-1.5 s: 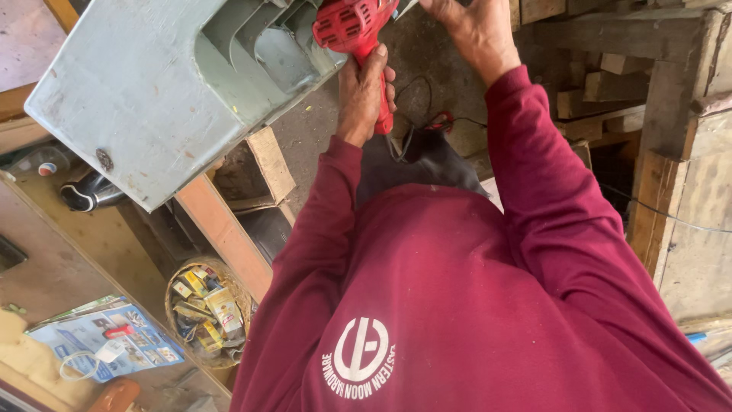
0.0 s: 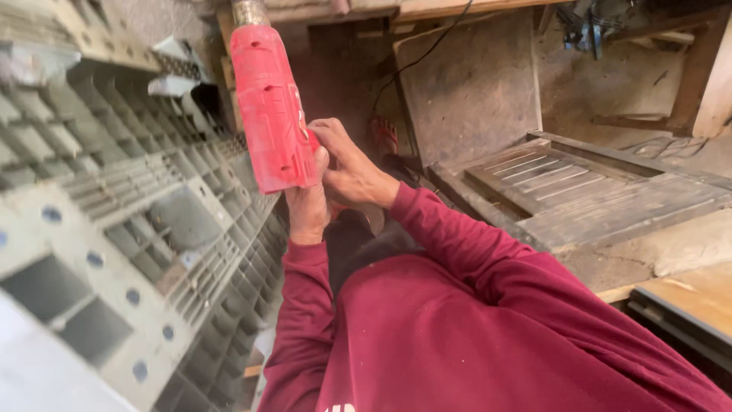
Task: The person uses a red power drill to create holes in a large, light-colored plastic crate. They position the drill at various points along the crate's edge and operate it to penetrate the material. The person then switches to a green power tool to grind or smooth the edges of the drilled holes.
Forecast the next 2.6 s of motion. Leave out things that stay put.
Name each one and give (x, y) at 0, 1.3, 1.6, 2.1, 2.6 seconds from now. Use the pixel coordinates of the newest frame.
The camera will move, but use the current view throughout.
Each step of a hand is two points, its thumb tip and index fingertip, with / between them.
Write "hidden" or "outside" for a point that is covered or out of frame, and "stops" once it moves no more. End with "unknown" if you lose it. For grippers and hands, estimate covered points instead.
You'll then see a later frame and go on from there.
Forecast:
red drill-shaped heat gun: (278, 114) outside outside outside hidden
green and black tool with metal shaft: hidden outside outside (357, 8) (341, 118)
left hand: (322, 152)/(303, 123) (411, 46)/(407, 44) (407, 67)/(405, 62) (358, 78)/(356, 65) (376, 139)/(371, 142)
right hand: (312, 171)/(301, 132) outside (378, 20)/outside (362, 47)/(373, 27) (354, 151)/(364, 121)

